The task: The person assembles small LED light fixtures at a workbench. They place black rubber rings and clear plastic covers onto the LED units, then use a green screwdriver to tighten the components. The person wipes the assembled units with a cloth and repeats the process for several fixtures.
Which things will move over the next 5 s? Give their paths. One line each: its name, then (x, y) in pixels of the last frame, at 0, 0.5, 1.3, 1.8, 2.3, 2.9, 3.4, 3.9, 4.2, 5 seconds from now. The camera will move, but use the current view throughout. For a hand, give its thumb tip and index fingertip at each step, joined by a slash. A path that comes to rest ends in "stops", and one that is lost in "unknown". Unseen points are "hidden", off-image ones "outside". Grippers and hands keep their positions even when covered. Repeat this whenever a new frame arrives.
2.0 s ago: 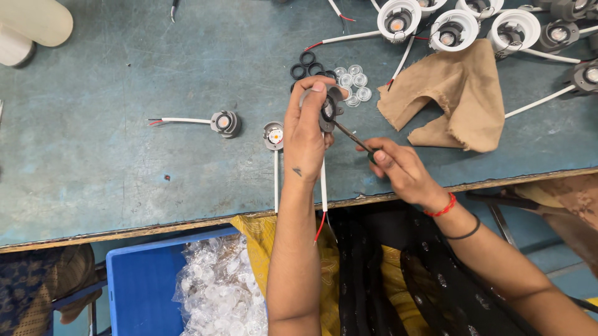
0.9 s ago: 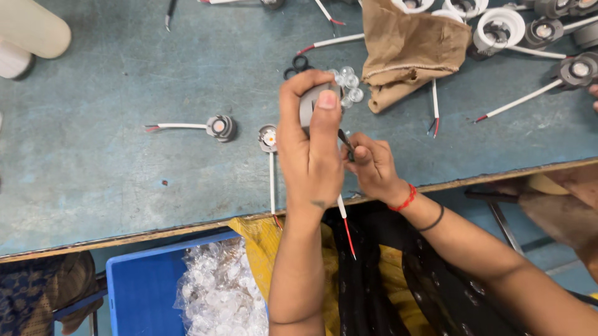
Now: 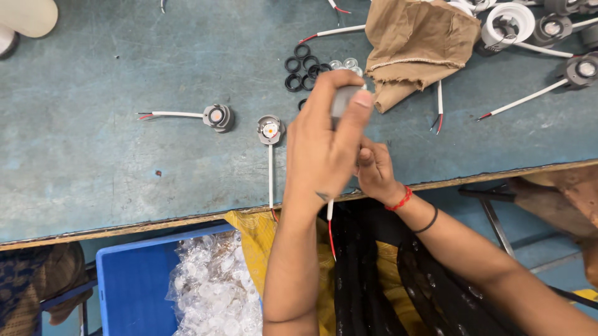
grey LED unit with white cable: (347, 105) (368, 131) (305, 101) (318, 101) (329, 96) (337, 97) (313, 109) (364, 111) (395, 119) (523, 132)
green-handled screwdriver: hidden hidden (350, 153) (346, 149) (346, 142) (347, 141) (397, 147) (438, 120) (417, 119) (557, 134)
left hand: (365, 89)/(365, 78) (376, 117)/(367, 102) (276, 81)/(310, 79) (298, 87)/(321, 80) (317, 88)/(331, 78) (327, 92)/(339, 82) (283, 83)/(320, 82) (352, 85)/(374, 89) (384, 96)/(396, 93) (343, 130)/(333, 106)
right hand: (367, 154)/(341, 151) (373, 164)/(351, 155) (356, 156)/(349, 162) (352, 156)/(347, 162) (353, 152)/(353, 162) (359, 151)/(353, 161) (393, 158)/(381, 155) (385, 137)/(401, 110) (378, 142)/(401, 97) (496, 150)/(539, 118)

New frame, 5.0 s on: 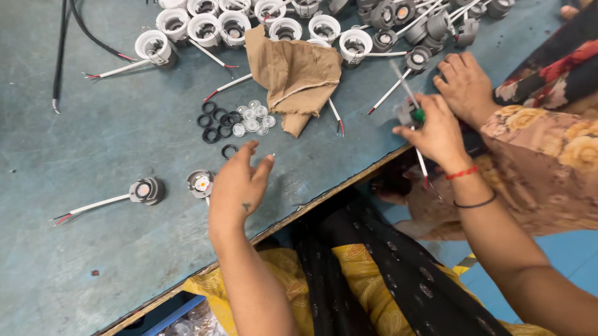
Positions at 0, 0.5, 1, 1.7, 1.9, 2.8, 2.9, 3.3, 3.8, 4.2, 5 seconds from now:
grey LED unit with white cable: (406, 114) (412, 91) (404, 59) hidden hidden hidden hidden hidden hidden hidden hidden
green-handled screwdriver: (415, 105) (416, 86) (414, 58) (370, 114) (368, 116) (333, 125) stops
tan cloth: (294, 77) (294, 77) (294, 77) (294, 77) (294, 77) (326, 106) (316, 113) (336, 170) (285, 186) (286, 171) (257, 171)
grey LED unit with white cable: (201, 183) (201, 183) (201, 183) (201, 183) (206, 180) (219, 180) stops
left hand: (270, 160)/(254, 143) (259, 162)/(244, 146) (241, 163)/(224, 149) (210, 185)/(188, 169) (230, 188)/(204, 164) (322, 143)/(318, 139) (329, 140)/(327, 136) (262, 132)/(258, 139) (243, 135)/(243, 128) (254, 138)/(258, 126) (230, 146)/(232, 135)
right hand: (396, 133)/(411, 100) (400, 95)/(421, 80) (397, 67)/(412, 51) (372, 123)/(367, 104) (361, 126)/(363, 112) (342, 145)/(346, 131) (349, 149)/(353, 128) (375, 151)/(370, 137) (329, 179)/(325, 139) (302, 178)/(300, 153) (309, 173)/(303, 163)

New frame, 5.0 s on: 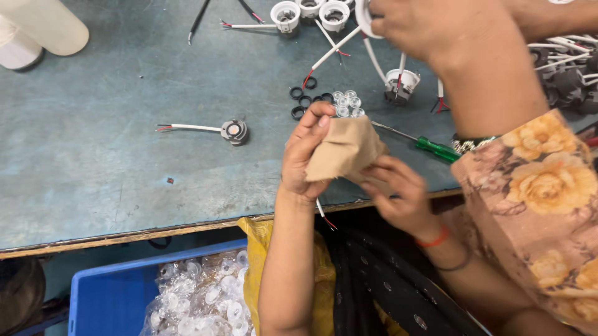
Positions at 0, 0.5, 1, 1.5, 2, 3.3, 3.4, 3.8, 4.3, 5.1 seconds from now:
tan cloth: (346, 151) (368, 179) (377, 208) (361, 203) (413, 211) (381, 185) (377, 181) (345, 196) (343, 199) (335, 193)
grey LED unit with white cable: (296, 150) (296, 150) (296, 150) (296, 150) (296, 150) (322, 155) (320, 154) (316, 154) (307, 154) (308, 150)
left hand: (327, 122)/(332, 113) (311, 153)/(313, 146) (359, 181)/(361, 171) (356, 160)/(360, 172) (306, 160)/(278, 133) (312, 135)/(315, 125) (309, 134)/(319, 131) (302, 137)/(317, 140) (292, 136)/(306, 141) (291, 135)/(306, 139)
right hand: (375, 177)/(374, 165) (414, 169)/(403, 165) (419, 185)/(409, 192) (383, 205)/(384, 185) (422, 175)/(426, 169) (375, 164)/(375, 147) (370, 161)/(368, 145) (336, 174)/(319, 161) (332, 172)/(308, 163) (329, 172)/(308, 159)

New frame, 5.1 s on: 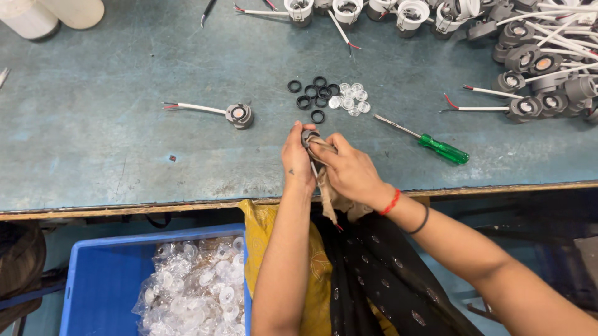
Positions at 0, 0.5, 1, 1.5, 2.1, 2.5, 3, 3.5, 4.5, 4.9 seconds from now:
tan cloth: (335, 187) (380, 196) (518, 120) (380, 221) hidden hidden hidden hidden hidden hidden
grey LED unit with white cable: (310, 140) (305, 144) (302, 142) (296, 143) (286, 146) (287, 135) (323, 140) (336, 150) (329, 146) (301, 141)
clear plastic lens cover: (363, 106) (363, 106) (363, 106) (363, 106) (363, 106) (363, 106) (363, 106) (367, 110) (328, 143) (301, 140)
left hand: (296, 125)/(310, 130) (289, 121)/(308, 127) (286, 124)/(298, 125) (280, 124)/(291, 126) (266, 126)/(279, 127) (266, 117)/(283, 118) (302, 123)/(323, 123) (315, 131)/(337, 135) (301, 127)/(324, 130) (274, 129)/(295, 127)
right hand: (330, 164)/(310, 149) (395, 165)/(377, 149) (536, 108)/(538, 98) (388, 241)/(386, 226) (401, 161)/(395, 154) (406, 216)/(396, 218) (365, 97)/(363, 93) (368, 118)/(370, 110) (353, 127)/(348, 121) (329, 136)/(327, 126)

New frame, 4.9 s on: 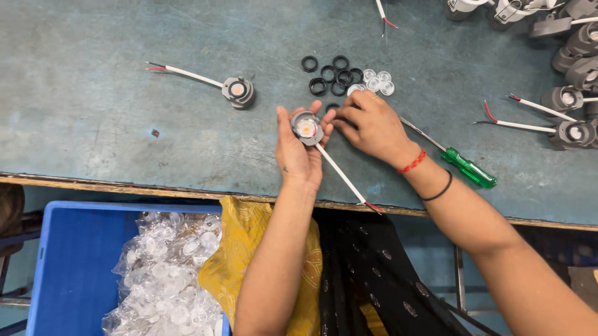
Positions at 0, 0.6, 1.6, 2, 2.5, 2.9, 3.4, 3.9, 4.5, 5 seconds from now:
grey LED unit with white cable: (306, 128) (316, 130) (328, 135) (360, 140) (373, 153) (376, 153) (371, 155) (373, 138) stops
clear plastic lens cover: (306, 128) (315, 130) (327, 134) (347, 143) (372, 154) (378, 153) (375, 155) (376, 138) stops
black rubber ring: (333, 110) (353, 132) (365, 121) (410, 127) (420, 163) (375, 156) (374, 158) (376, 139) stops
left hand: (277, 109)/(302, 109) (310, 106)/(314, 107) (323, 114)/(325, 116) (367, 128)/(362, 132) (371, 141)/(370, 120) (375, 167)/(380, 116) (365, 175)/(373, 109) (371, 158)/(370, 92) (373, 153)/(368, 93) (377, 152)/(365, 89)
right hand: (339, 126)/(338, 114) (351, 132)/(348, 125) (362, 135)/(362, 111) (405, 142)/(409, 120) (417, 175)/(420, 153) (387, 166)/(378, 144) (380, 165)/(374, 144) (385, 155)/(380, 135) (379, 146)/(377, 127) (384, 147)/(375, 131)

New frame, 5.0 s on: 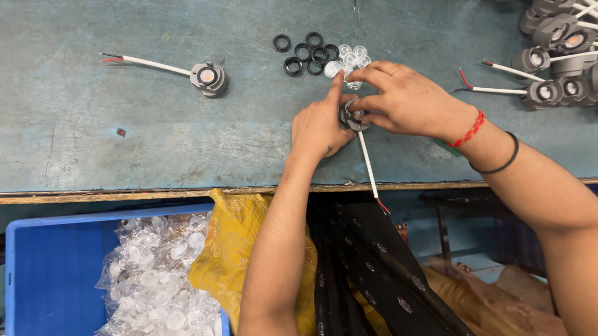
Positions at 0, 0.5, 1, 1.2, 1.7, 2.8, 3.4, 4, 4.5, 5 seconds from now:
green-handled screwdriver: (439, 142) (439, 142) hidden hidden hidden hidden hidden (426, 126) (410, 128) (367, 147)
grey LED unit with white cable: (354, 115) (355, 114) (354, 114) (354, 114) (355, 113) (355, 111) (356, 111) (354, 100) (314, 83) (295, 90)
clear plastic lens cover: (357, 114) (358, 113) (357, 113) (357, 113) (357, 113) hidden hidden hidden (314, 83) (295, 89)
black rubber ring: (357, 114) (358, 113) (356, 113) (357, 113) (357, 113) (358, 110) (359, 110) (361, 100) (314, 83) (295, 88)
left hand: (359, 130)/(340, 67) (361, 128)/(339, 66) (361, 129)/(339, 67) (359, 129)/(339, 67) (359, 130)/(341, 68) (360, 125)/(339, 67) (358, 124)/(339, 67) (361, 115)/(349, 77) (291, 66)/(312, 53) (262, 67)/(298, 61)
right hand: (365, 124)/(355, 108) (367, 122)/(356, 105) (367, 121)/(364, 113) (363, 121)/(367, 110) (365, 119)/(368, 109) (365, 115)/(363, 108) (371, 112)/(362, 105) (413, 105)/(411, 91) (401, 135)/(401, 121) (355, 148)/(350, 134)

